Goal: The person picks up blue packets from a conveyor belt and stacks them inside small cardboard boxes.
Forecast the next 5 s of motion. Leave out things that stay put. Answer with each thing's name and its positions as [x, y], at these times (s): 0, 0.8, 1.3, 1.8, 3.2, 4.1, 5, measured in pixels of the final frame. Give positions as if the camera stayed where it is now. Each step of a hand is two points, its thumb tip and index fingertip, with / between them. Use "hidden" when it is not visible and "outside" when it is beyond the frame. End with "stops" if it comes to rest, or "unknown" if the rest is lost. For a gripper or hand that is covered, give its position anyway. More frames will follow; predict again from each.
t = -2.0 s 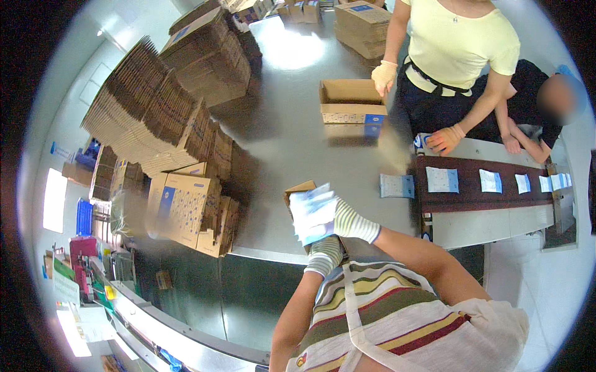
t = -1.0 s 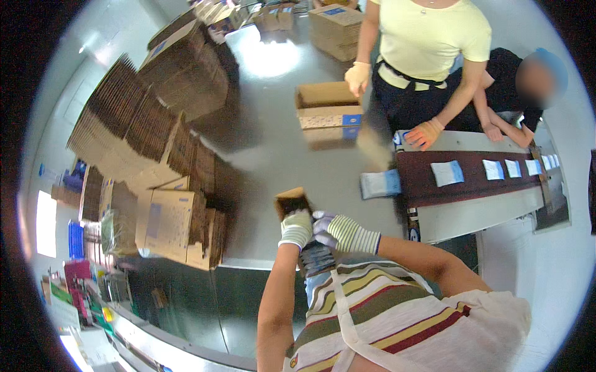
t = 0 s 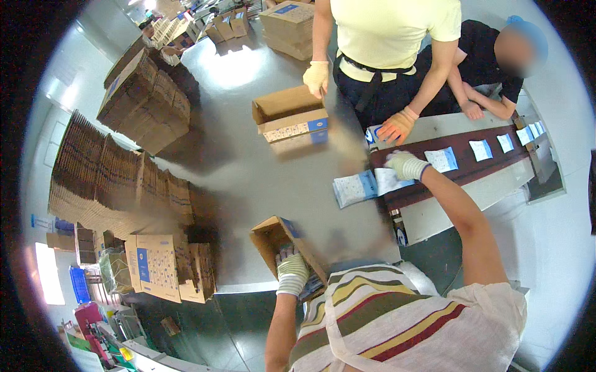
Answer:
small cardboard box: [287, 255] [291, 250] [301, 247] [296, 248] [224, 85] stops
small cardboard box: [155, 266] [155, 266] [155, 266] [155, 266] [151, 264] [147, 272] [296, 258]
bunch of blue packets: [355, 189] [312, 235] [280, 241] [283, 233] [218, 74] stops
left hand: [303, 261]/[296, 247] [308, 257]/[298, 242] [311, 248]/[303, 233] [312, 261]/[304, 246] [177, 259]/[157, 235] [160, 284]/[149, 267] [252, 288]/[233, 278]
right hand: [398, 179]/[390, 169] [325, 245]/[319, 228] [290, 247]/[281, 223] [308, 250]/[306, 229] [493, 155]/[499, 157] [396, 193]/[396, 191] [336, 197]/[334, 197]

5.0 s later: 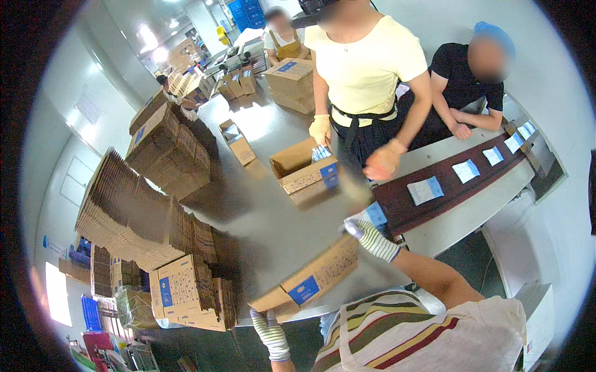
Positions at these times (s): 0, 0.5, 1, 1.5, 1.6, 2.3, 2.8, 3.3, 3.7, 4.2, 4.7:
small cardboard box: [309, 281] [308, 289] [303, 285] [307, 283] [306, 284] [304, 276] [286, 260] [306, 285] [307, 288] [288, 270] [288, 270]
left hand: [270, 310]/[253, 302] [260, 305]/[255, 306] [274, 307]/[271, 302] [285, 310]/[271, 300] [284, 308]/[269, 300] [317, 288]/[305, 276] [293, 285]/[284, 276] [313, 310]/[317, 306] [291, 326]/[289, 308] [325, 307]/[320, 299] [324, 300]/[320, 287]
right hand: [343, 229]/[342, 230] [336, 258]/[334, 259] [329, 257]/[326, 242] [334, 271]/[333, 262] [333, 274]/[335, 270] [323, 272]/[325, 265] [328, 257]/[335, 236] [306, 295]/[304, 291] [311, 297]/[310, 295] [309, 305]/[298, 297] [308, 306]/[297, 298]

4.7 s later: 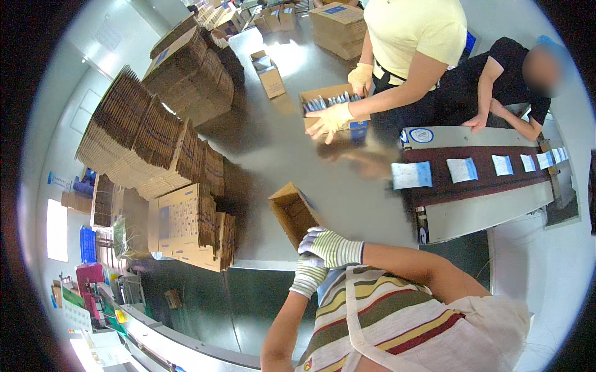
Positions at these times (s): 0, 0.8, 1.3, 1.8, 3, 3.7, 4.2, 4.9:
small cardboard box: [300, 219] [298, 221] [298, 221] [301, 225] [301, 224] [302, 226] [301, 230] [304, 235]
bunch of blue packets: [411, 175] [411, 175] [411, 175] [404, 176] [346, 217] [309, 241] [319, 254] hidden
left hand: [328, 258]/[328, 243] [328, 256]/[323, 243] [328, 261]/[321, 248] [331, 257]/[323, 257] [334, 259]/[331, 249] [315, 237]/[313, 229] [320, 245]/[319, 240] [334, 254]/[327, 250]
right hand: [313, 262]/[304, 251] [317, 268]/[302, 255] [315, 269]/[301, 257] [383, 196]/[384, 185] [357, 232]/[351, 212] [330, 241]/[320, 230] [333, 260]/[318, 236] [449, 169]/[445, 153]

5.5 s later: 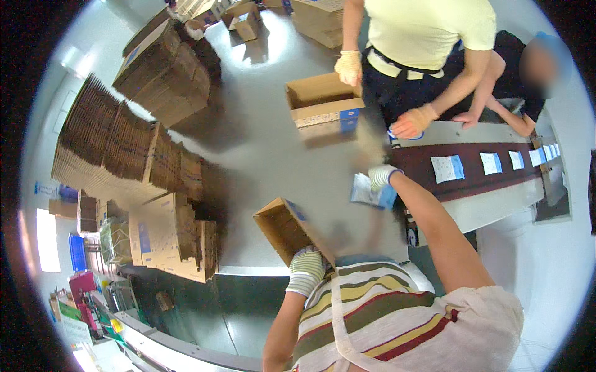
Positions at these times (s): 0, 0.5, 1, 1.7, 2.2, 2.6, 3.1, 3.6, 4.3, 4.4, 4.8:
small cardboard box: [292, 237] [289, 232] [297, 240] [297, 244] [297, 246] [296, 245] [298, 243] [299, 240] [305, 247] [305, 247] [285, 234]
bunch of blue packets: [372, 191] [288, 229] [293, 243] [312, 264] hidden hidden hidden hidden hidden hidden hidden
bunch of blue packets: hidden hidden [376, 182] [376, 182] [376, 182] [376, 182] [375, 182] [327, 215] [296, 235] [296, 235] [289, 211]
left hand: [323, 259]/[317, 254] [322, 253]/[316, 240] [297, 225]/[293, 220] [312, 240]/[309, 235] [313, 255]/[308, 250] [313, 253]/[307, 242] [316, 252]/[310, 239] [318, 244]/[312, 231] [318, 273]/[305, 261] [314, 282]/[295, 273] [297, 266]/[289, 259]
right hand: [376, 194]/[375, 180] [302, 233]/[292, 224] [314, 247]/[300, 218] [363, 231]/[364, 215] [537, 173]/[535, 173] [428, 170]/[426, 157] [379, 181]/[371, 166] [327, 225]/[322, 210] [321, 242]/[311, 205] [329, 258]/[320, 236] [316, 259]/[314, 256]

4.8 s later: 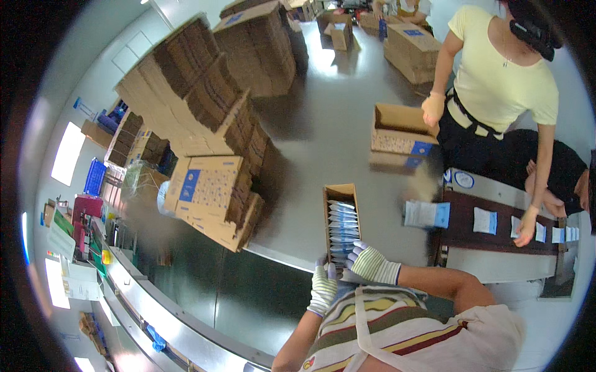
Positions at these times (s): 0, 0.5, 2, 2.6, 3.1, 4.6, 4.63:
small cardboard box: [343, 231] [328, 45] stops
small cardboard box: [204, 191] [205, 189] [328, 259] [340, 247] [335, 237] [338, 223] [337, 224]
left hand: [331, 267]/[325, 258] [262, 215]/[255, 196] [286, 248]/[269, 245] [307, 253]/[295, 241] [348, 240]/[343, 233] [340, 266]/[343, 260] [344, 265]/[349, 260]
right hand: [352, 265]/[350, 262] [323, 175]/[324, 149] [373, 230]/[368, 222] [361, 252]/[372, 243] [354, 228]/[357, 222] [340, 260]/[336, 247] [339, 262]/[334, 249]

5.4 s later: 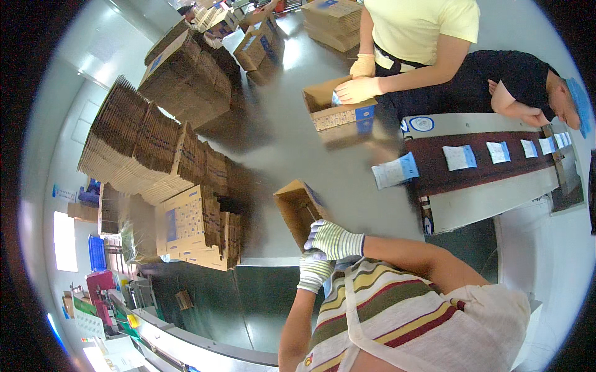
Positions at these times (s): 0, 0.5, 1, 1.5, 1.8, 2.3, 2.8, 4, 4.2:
right hand: [316, 254]/[310, 248] [317, 255]/[310, 247] [312, 254]/[308, 246] [316, 252]/[310, 246] [315, 253]/[310, 247] [318, 253]/[312, 248] [317, 246]/[315, 241] [321, 244]/[315, 234] [377, 188]/[379, 180]

